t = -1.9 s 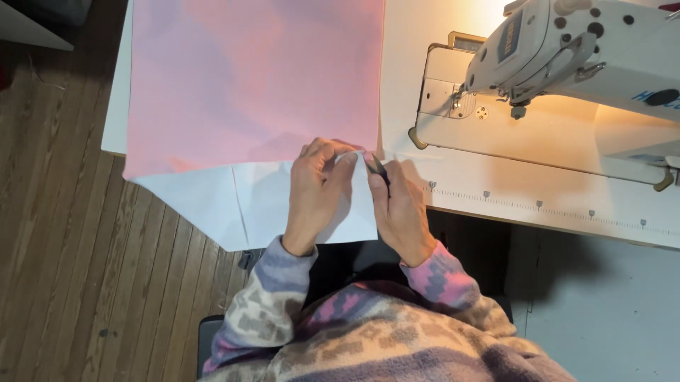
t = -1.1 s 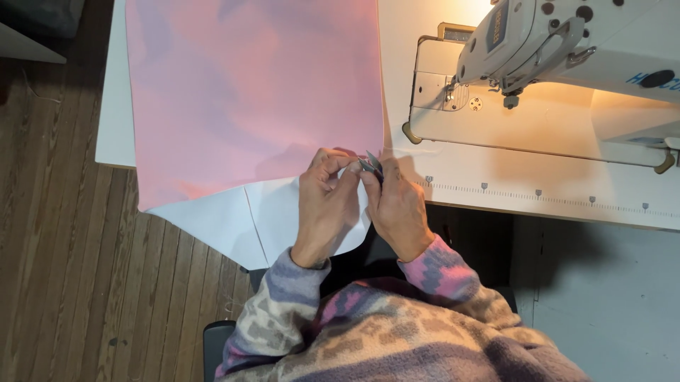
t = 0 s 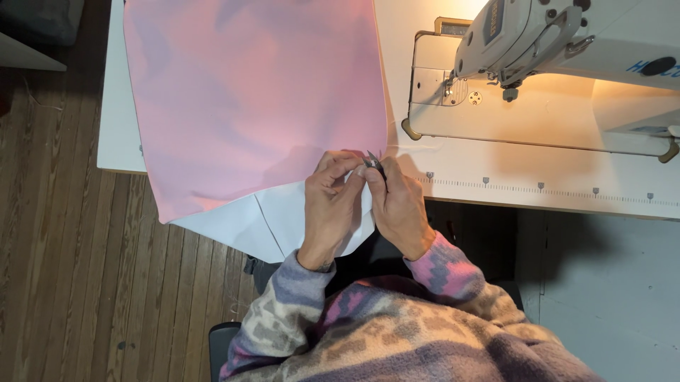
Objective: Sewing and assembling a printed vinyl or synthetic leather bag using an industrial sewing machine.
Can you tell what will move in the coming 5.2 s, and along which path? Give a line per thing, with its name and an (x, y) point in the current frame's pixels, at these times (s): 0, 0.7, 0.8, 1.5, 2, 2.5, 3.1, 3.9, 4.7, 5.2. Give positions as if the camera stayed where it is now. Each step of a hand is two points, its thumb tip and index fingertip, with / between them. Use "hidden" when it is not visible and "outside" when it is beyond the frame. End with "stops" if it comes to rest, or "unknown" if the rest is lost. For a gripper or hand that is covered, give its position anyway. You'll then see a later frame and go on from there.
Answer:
pink bag piece with white base: (258, 122) (259, 121) (262, 123) (261, 123) (260, 123) (263, 122) (257, 119) (254, 120) (244, 119) (240, 120)
dark thread snips: (375, 164) (380, 168) (379, 169) (384, 172) (381, 169) (383, 169) (383, 172) (388, 172) (393, 171) (410, 167)
left hand: (363, 171)/(369, 165) (364, 174)/(370, 168) (365, 173)/(371, 167) (365, 170)/(371, 165) (366, 172)/(373, 168) (369, 173)/(375, 169) (369, 176)/(374, 167) (375, 172)/(377, 164) stops
right hand: (366, 170)/(374, 172) (367, 174)/(383, 172) (368, 174)/(382, 172) (375, 178)/(387, 174) (373, 176)/(387, 177) (373, 175)/(386, 176) (373, 177)/(385, 177) (382, 180)/(396, 185) (384, 180)/(400, 185) (400, 174)/(414, 175)

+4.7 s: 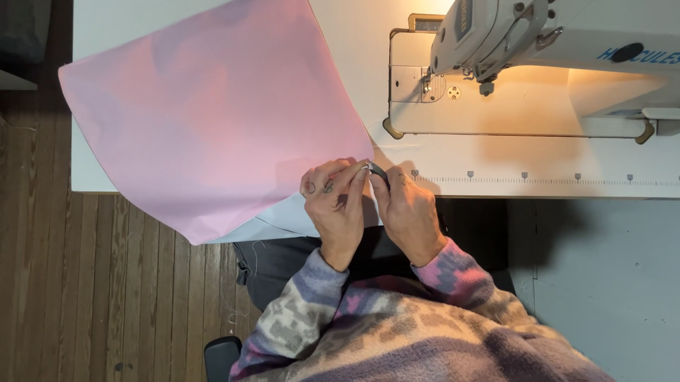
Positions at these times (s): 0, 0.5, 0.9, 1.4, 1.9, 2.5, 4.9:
pink bag piece with white base: (225, 129) (221, 130) (227, 126) (219, 117) (199, 99) (156, 150) hidden
dark thread snips: (378, 172) (395, 167) (376, 168) (566, 147) (579, 119) (578, 129) hidden
left hand: (364, 174)/(362, 162) (364, 174)/(363, 164) (365, 171)/(366, 164) (355, 107)/(351, 109) (334, 37)/(338, 9) (138, 50)/(124, 13) outside
right hand: (371, 181)/(388, 184) (386, 174)/(401, 174) (373, 178)/(388, 177) (551, 142)/(553, 155) (554, 144)/(588, 124) (418, 188)/(443, 150) (211, 349)/(199, 348)

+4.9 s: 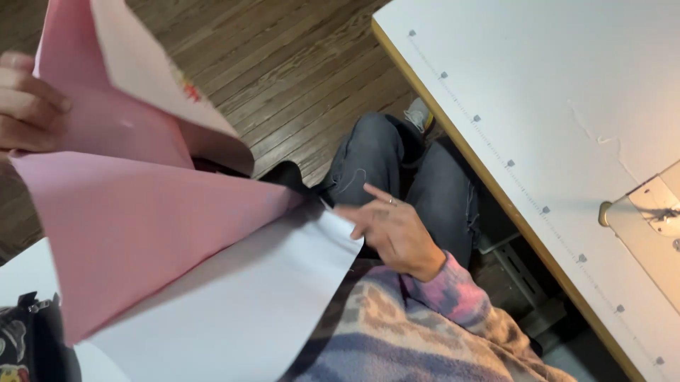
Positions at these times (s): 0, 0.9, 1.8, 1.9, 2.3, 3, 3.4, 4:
printed white bag with pink inside and black base: (175, 212) (210, 213) (195, 157) (196, 167) (218, 193) (140, 300) (160, 364) outside
left hand: (47, 150)/(43, 135) (93, 268)/(84, 276) (190, 139)/(172, 124) (208, 146)/(196, 135) (163, 179)/(142, 155) (132, 324)/(119, 321) (235, 321)/(212, 316) outside
right hand: (358, 229)/(356, 219) (380, 122)/(376, 115) (311, 201)/(297, 191) (312, 224)/(300, 215) (337, 218)/(333, 203) (430, 53)/(504, 12) (214, 277)/(154, 278) outside

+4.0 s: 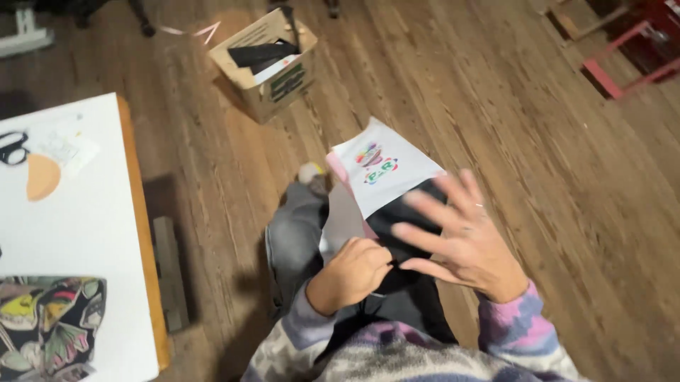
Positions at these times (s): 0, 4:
printed white bag with pink inside and black base: (380, 196) outside
left hand: (390, 268)/(392, 259) outside
right hand: (406, 257)/(412, 210) outside

